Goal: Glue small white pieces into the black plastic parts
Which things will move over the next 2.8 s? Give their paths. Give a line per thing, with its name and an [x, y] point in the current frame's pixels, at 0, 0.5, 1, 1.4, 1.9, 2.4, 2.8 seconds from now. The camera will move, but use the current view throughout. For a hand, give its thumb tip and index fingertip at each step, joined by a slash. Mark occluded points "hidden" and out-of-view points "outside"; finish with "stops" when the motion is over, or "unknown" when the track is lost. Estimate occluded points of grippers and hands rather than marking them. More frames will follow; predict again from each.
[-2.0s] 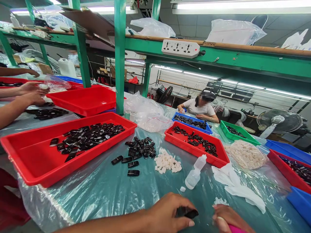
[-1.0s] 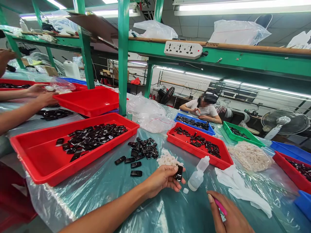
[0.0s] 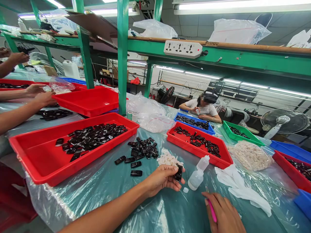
black plastic part: [178, 173] [180, 174] [181, 177] [187, 183] [183, 183] [180, 178] [182, 184]
pink-handled pick tool: [212, 210] [208, 217] [195, 215] stops
left hand: [181, 166]/[185, 172] [184, 171]/[185, 173] [182, 168]/[187, 178] [190, 190]/[192, 188] [187, 194]/[185, 184] [183, 186]/[181, 178] [188, 194]/[183, 183]
right hand: [208, 202]/[201, 195] [218, 217]/[199, 197] [200, 203]/[195, 194] [201, 200]/[196, 191] [192, 200]/[189, 190] [189, 193]/[182, 192] [196, 192]/[190, 186]

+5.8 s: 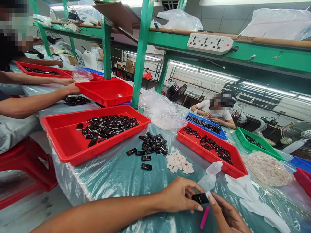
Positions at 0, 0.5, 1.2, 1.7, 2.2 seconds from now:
black plastic part: [200, 199] [199, 194] [192, 191] [193, 193] [193, 186]
translucent glue squeeze bottle: [207, 183] [207, 183] [205, 183] [213, 186] [225, 199]
small white insert piece: [208, 195] [204, 195] [199, 195] [198, 192] [197, 186]
left hand: [211, 216]/[207, 198] [209, 210]/[207, 197] [198, 203]/[197, 194] [201, 202]/[199, 194] [198, 196]/[198, 185]
right hand: [210, 194]/[212, 194] [206, 198]/[203, 193] [203, 186]/[210, 180] [209, 185]/[213, 182] [231, 196]/[223, 194]

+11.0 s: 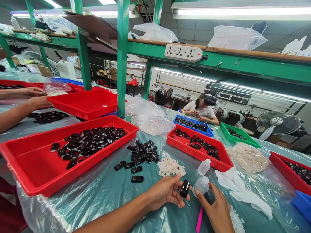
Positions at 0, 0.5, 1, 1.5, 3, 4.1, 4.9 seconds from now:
black plastic part: [185, 188] [168, 159] [168, 160] [179, 174] [183, 177] [193, 192] [191, 194]
translucent glue squeeze bottle: [207, 190] [199, 186] stops
left hand: [184, 173]/[193, 191] [171, 154]/[174, 160] [169, 152]/[175, 160] [185, 173]/[186, 179] [190, 177]/[188, 190] [194, 191]/[196, 194] [195, 196]/[196, 196]

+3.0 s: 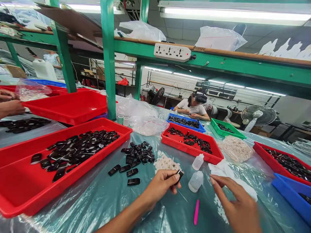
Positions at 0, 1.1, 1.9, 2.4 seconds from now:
black plastic part: [179, 175] [189, 189] [188, 191] [184, 187]
left hand: [185, 174]/[184, 187] [190, 188]/[192, 190] [191, 192]/[192, 192] [188, 187]/[190, 184]
right hand: [212, 184]/[208, 179] [199, 189]/[197, 194] [198, 194]/[193, 190] [192, 190]/[188, 188]

